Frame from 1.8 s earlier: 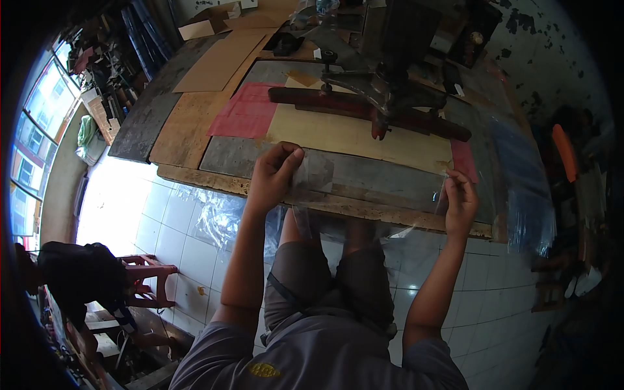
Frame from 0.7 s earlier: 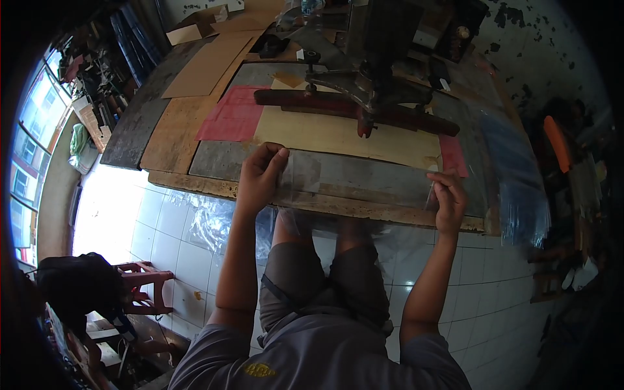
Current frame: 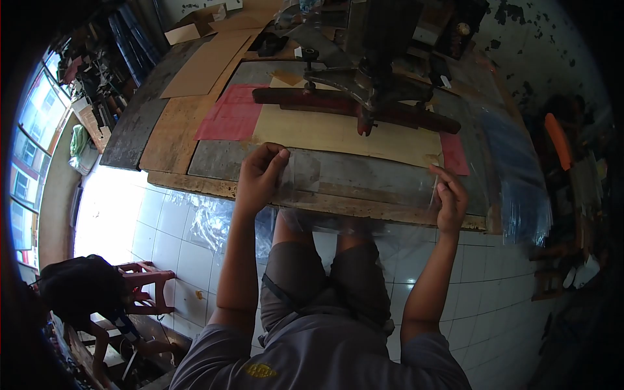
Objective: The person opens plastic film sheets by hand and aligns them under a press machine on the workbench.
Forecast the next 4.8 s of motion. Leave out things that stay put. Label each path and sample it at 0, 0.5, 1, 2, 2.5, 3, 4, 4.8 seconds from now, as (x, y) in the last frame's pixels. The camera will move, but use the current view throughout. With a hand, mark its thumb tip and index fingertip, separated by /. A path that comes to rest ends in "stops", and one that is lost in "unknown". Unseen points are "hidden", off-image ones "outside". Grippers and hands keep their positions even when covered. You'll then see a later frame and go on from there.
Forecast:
clear plastic film sheet: (354, 199) (356, 199) (359, 200) (358, 200) (370, 218) (387, 281) (363, 293) (355, 302)
left hand: (284, 152)/(286, 158) (288, 154)/(287, 158) (294, 163)/(290, 160) (292, 159)/(288, 168) (271, 162)/(260, 144) (346, 250)/(347, 237) (369, 258)/(359, 247) (395, 252)/(383, 241)
right hand: (440, 186)/(432, 168) (441, 185)/(435, 168) (441, 184)/(436, 167) (441, 178)/(437, 164) (492, 193)/(495, 172) (513, 269)/(524, 242) (462, 251)/(468, 229) (424, 257)/(427, 232)

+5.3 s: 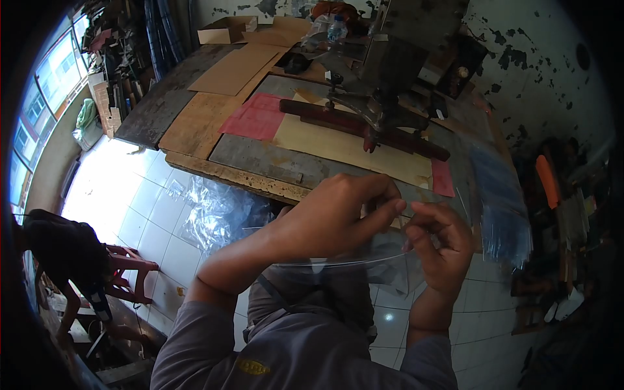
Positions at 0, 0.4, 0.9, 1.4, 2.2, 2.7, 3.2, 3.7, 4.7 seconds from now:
clear plastic film sheet: (356, 255) (354, 258) (361, 252) (375, 244) (397, 230) (399, 220) (404, 199) (444, 194) (322, 287)
left hand: (397, 209)/(388, 209) (394, 220)/(392, 224) (375, 219)/(374, 216) (352, 208)/(348, 212) (323, 180)/(319, 186) (318, 161)/(313, 177) (305, 162)/(304, 168) (388, 285)/(392, 259) (296, 237)/(307, 259)
right hand: (408, 229)/(414, 205) (407, 234)/(414, 208) (429, 222)/(436, 196) (458, 205)/(466, 185) (496, 197)/(502, 181) (498, 196)/(501, 183) (501, 195)/(503, 183) (529, 240)/(538, 224) (399, 276)/(406, 259)

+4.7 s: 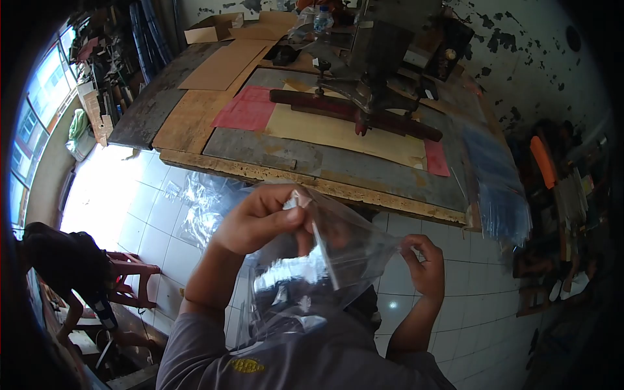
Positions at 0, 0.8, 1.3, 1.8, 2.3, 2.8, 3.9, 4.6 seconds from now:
clear plastic film sheet: (322, 268) (343, 265) (344, 263) (351, 263) (372, 250) (392, 236) (360, 221) (362, 222)
left hand: (291, 212)/(304, 234) (358, 216)/(363, 235) (381, 249)/(384, 246) (380, 239)/(387, 231) (371, 234)/(373, 189) (320, 211)/(314, 191) (309, 141)/(303, 141) (311, 146)/(307, 127)
right hand: (399, 255)/(405, 238) (413, 253)/(405, 244) (382, 254)/(391, 221) (392, 239)/(395, 217) (421, 220)/(422, 212) (469, 200)/(469, 194) (412, 162)/(411, 156) (413, 163)/(411, 156)

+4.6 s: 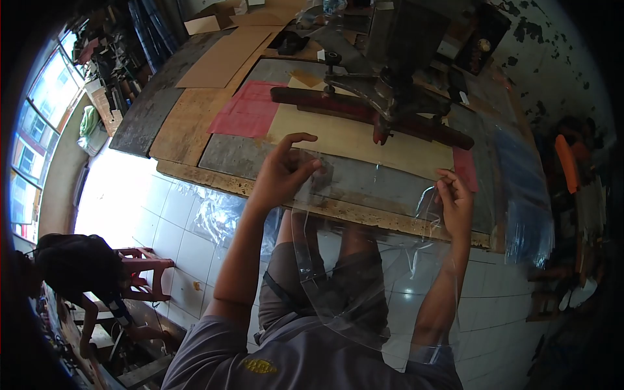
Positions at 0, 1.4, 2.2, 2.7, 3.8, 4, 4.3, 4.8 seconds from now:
clear plastic film sheet: (375, 253) (363, 251) (362, 249) (363, 251) (378, 270) (373, 282) (369, 298) (358, 313)
left hand: (317, 164)/(313, 139) (319, 173)/(310, 147) (315, 169)/(309, 147) (314, 169)/(308, 149) (273, 146)/(261, 112) (239, 142)/(224, 99) (196, 143)/(184, 93) (155, 142)/(164, 121)
right hand: (440, 182)/(438, 171) (436, 183)/(438, 170) (439, 182)/(438, 171) (440, 182)/(440, 170) (486, 214)/(491, 190) (507, 233)/(517, 206) (514, 264)/(528, 230) (527, 270)/(529, 260)

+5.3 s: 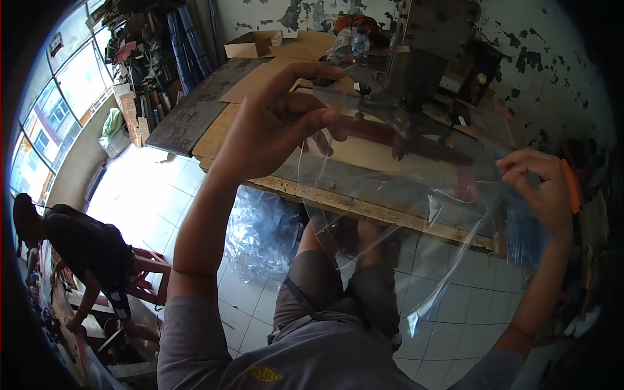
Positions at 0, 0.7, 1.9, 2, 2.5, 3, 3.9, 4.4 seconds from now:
clear plastic film sheet: (405, 195) (418, 215) (421, 223) (420, 222) (418, 225) (407, 224) (406, 255) (416, 240)
left hand: (331, 115)/(334, 75) (303, 128)/(297, 97) (303, 136)/(293, 106) (303, 137)/(293, 107) (302, 144)/(296, 116) (310, 148)/(306, 121) (331, 166)/(341, 160) (353, 172)/(357, 170)
right hand: (511, 176)/(513, 179) (507, 168)/(513, 174) (514, 182)/(524, 181) (514, 182)/(524, 181) (513, 185)/(528, 178) (505, 185)/(515, 177) (513, 218)/(522, 216) (506, 224)/(515, 227)

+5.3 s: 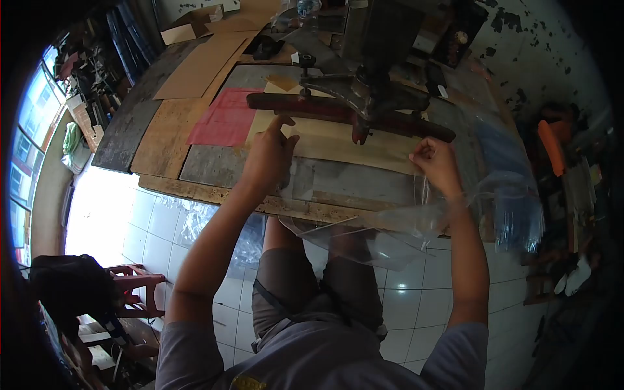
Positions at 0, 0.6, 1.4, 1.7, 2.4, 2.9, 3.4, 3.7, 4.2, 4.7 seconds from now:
clear plastic film sheet: (366, 200) (367, 183) (372, 170) (370, 170) (367, 168) (365, 164) (357, 180) (357, 178) (357, 180) (361, 173)
left hand: (296, 136)/(292, 129) (298, 136)/(296, 135) (301, 129)/(302, 124) stops
right hand: (412, 156)/(418, 154) (413, 154)/(413, 149) (422, 152)/(419, 145) (423, 152)/(420, 145) (423, 146)/(420, 140) (455, 132)/(423, 149) (388, 202)/(385, 185) (406, 163)/(410, 142) (411, 155)/(414, 138) (412, 155)/(413, 137)

